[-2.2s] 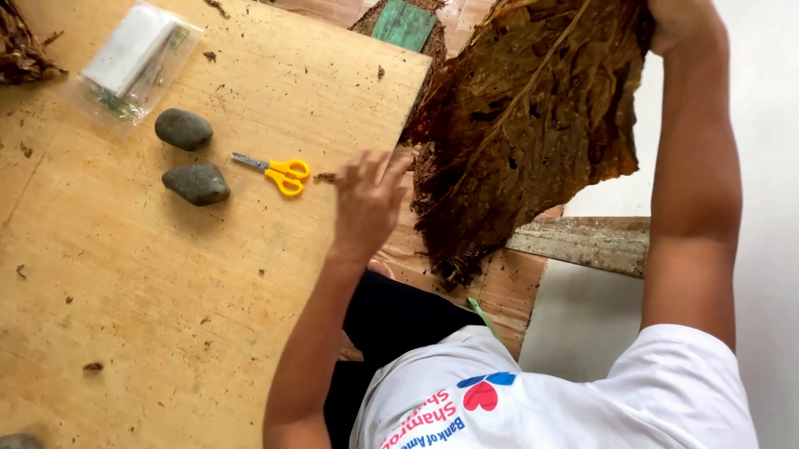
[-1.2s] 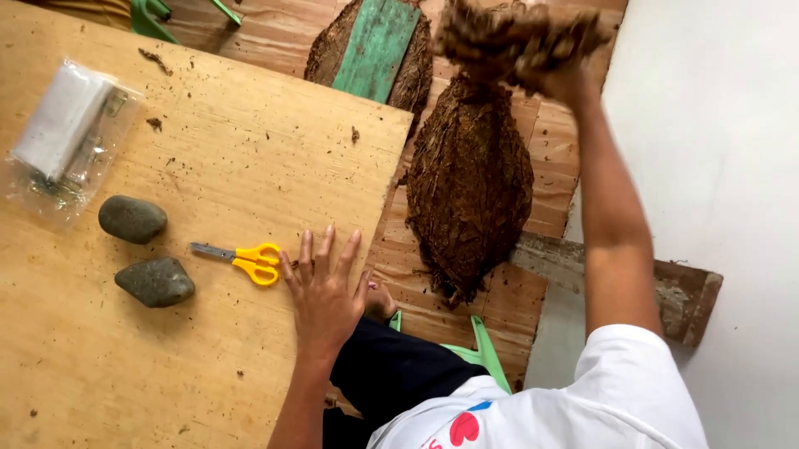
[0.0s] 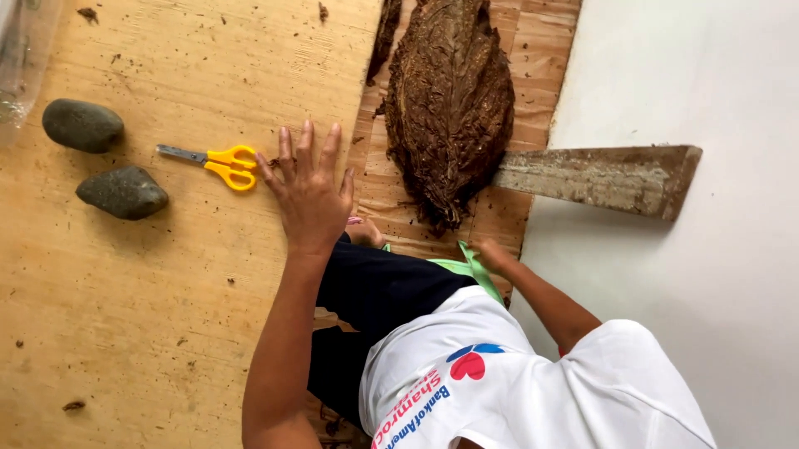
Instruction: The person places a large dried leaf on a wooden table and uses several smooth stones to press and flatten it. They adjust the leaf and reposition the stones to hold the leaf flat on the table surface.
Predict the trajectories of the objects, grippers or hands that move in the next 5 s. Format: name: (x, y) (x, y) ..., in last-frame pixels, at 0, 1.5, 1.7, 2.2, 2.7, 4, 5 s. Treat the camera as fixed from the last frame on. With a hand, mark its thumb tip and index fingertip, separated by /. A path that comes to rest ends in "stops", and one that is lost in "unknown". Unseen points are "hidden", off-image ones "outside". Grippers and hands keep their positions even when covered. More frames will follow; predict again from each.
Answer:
weathered wooden plank: (599, 178) (585, 222) (632, 226) (543, 67) (460, 65) (457, 108) hidden
left hand: (351, 170)/(340, 127) (350, 176)/(331, 133) (353, 176)/(335, 133) (353, 174)/(336, 133) (354, 170)/(337, 133) (359, 175)/(342, 138) outside
right hand: (476, 257)/(464, 246) (637, 201)/(654, 201) (699, 208)/(714, 204) (593, 80)/(609, 73) (471, 118)/(487, 121) (441, 240)/(443, 231) (386, 157)/(382, 162)

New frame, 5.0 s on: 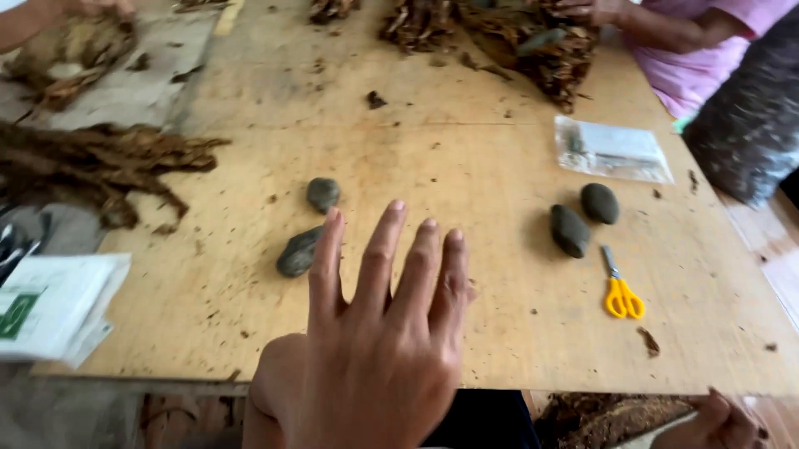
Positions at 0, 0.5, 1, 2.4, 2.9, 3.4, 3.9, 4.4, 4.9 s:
elongated grey stone: (300, 252) (300, 252) (300, 252) (300, 252) (300, 252) (300, 252) (299, 251) (320, 233) (332, 232)
left hand: (467, 278)/(453, 239) (269, 392)/(247, 379) outside/(464, 372) (338, 234)/(326, 209) (335, 238)/(329, 222) (338, 235)/(329, 223) (336, 237)/(326, 220) (330, 250)/(317, 227) (338, 211)/(312, 184)
right hand: (690, 425)/(682, 422) (453, 287)/(450, 270) (399, 277)/(395, 243) (402, 273)/(400, 250) stops

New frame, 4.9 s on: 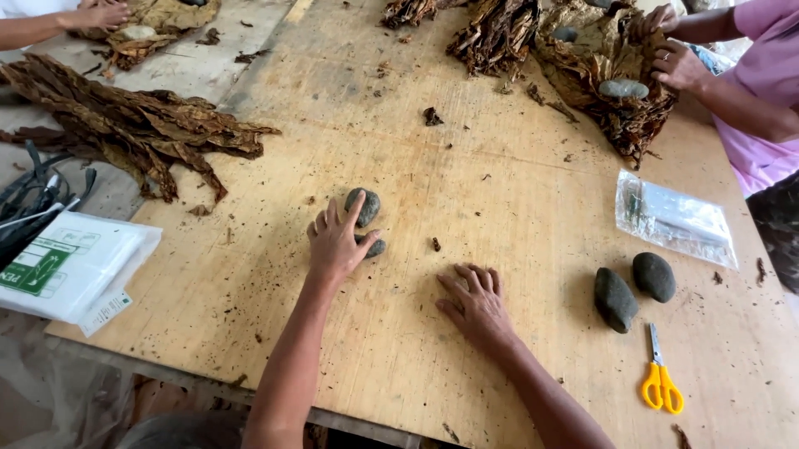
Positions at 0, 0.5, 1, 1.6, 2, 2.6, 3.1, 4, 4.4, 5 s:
left hand: (380, 227)/(359, 193) (383, 228)/(380, 200) (372, 224)/(378, 218) stops

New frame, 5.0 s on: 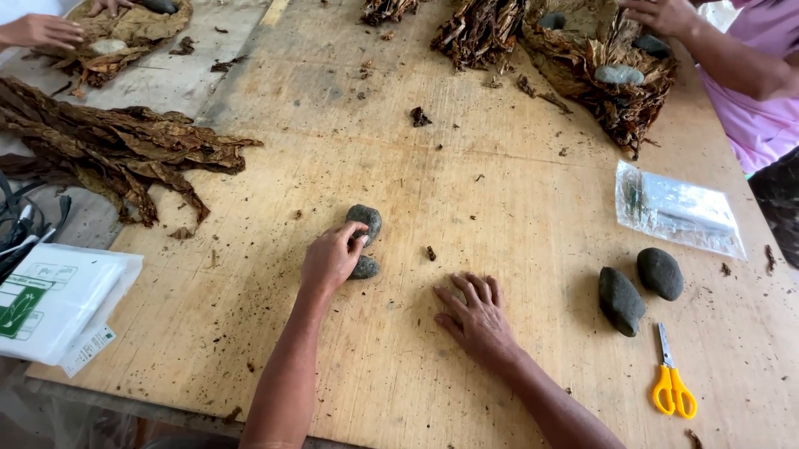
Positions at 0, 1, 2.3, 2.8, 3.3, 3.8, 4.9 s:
left hand: (362, 240)/(364, 231) (362, 243)/(364, 231) (363, 242)/(366, 233) (358, 236)/(357, 227) (339, 200)/(344, 195) (359, 155)/(349, 142) (360, 167)/(350, 155)
right hand: (433, 317)/(434, 290) (434, 318)/(434, 290) (438, 317)/(436, 288) (433, 316)/(435, 286) (434, 311)/(432, 280) (436, 291)/(438, 276) (451, 21)/outside

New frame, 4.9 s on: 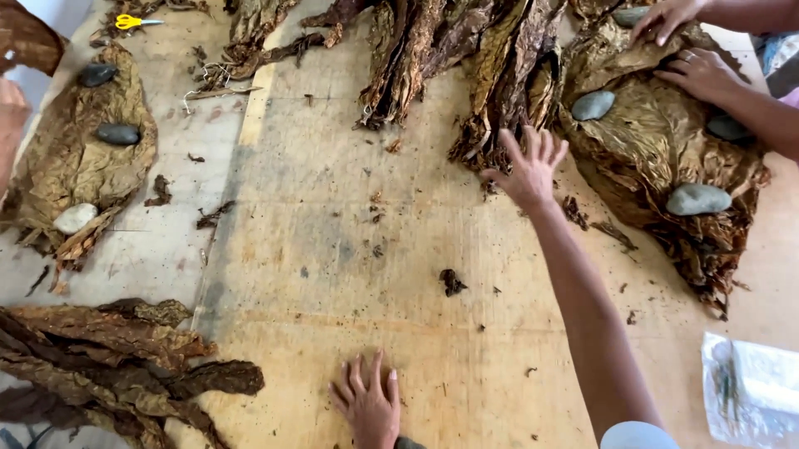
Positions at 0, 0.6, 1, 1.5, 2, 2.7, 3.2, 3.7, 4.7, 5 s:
bundle of crumpled dried leaves: (509, 85) (509, 85) (511, 71) (515, 102) (516, 191) (517, 223) (511, 211) (463, 223) (351, 369) outside
left hand: (394, 375)/(380, 353) (393, 371)/(380, 351) (395, 370)/(381, 352) (396, 368)/(381, 348) (397, 376)/(382, 353) (394, 375)/(379, 354) (403, 446)/(395, 417) outside outside outside
right hand: (479, 173)/(499, 130) (475, 159)/(490, 122) (449, 166)/(473, 126) (480, 205)/(491, 193) (503, 338)/(509, 316) (508, 386)/(515, 363) (482, 369)/(480, 342) (381, 375)/(384, 353) outside outside

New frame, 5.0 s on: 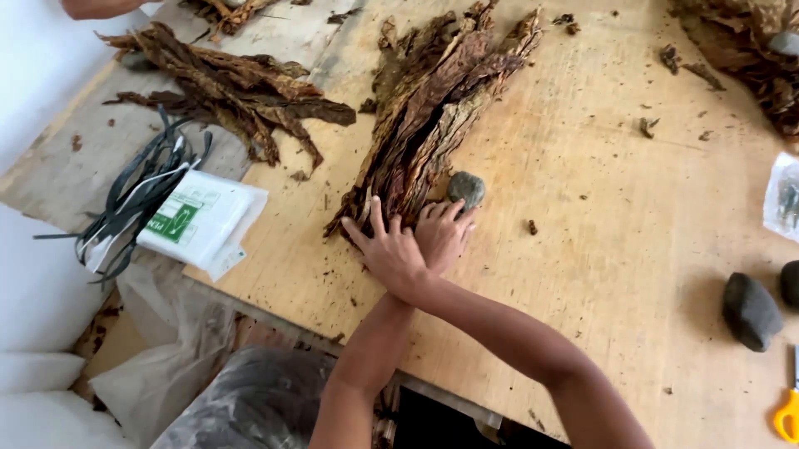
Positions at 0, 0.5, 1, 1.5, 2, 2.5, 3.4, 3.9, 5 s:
bundle of crumpled dried leaves: (431, 118) (433, 145) stops
single large dried leaf: hidden hidden hidden (439, 79) (649, 253) (592, 268) (577, 269) (587, 263) (584, 258)
left hand: (472, 225)/(476, 208) (351, 170)/(352, 162) (379, 171)/(373, 177) (420, 98)/(397, 79) (602, 351)/(609, 319) (608, 276)/(572, 239) (568, 252)/(549, 228) (551, 243)/(539, 220) (550, 250)/(548, 229)
right hand: (361, 258)/(346, 220) (465, 291)/(467, 275) (468, 291)/(470, 280) (474, 292)/(475, 281) (662, 242)/(671, 235) (594, 268)/(613, 243) (627, 258)/(627, 249) (680, 268)/(673, 247) (649, 274)/(667, 264)

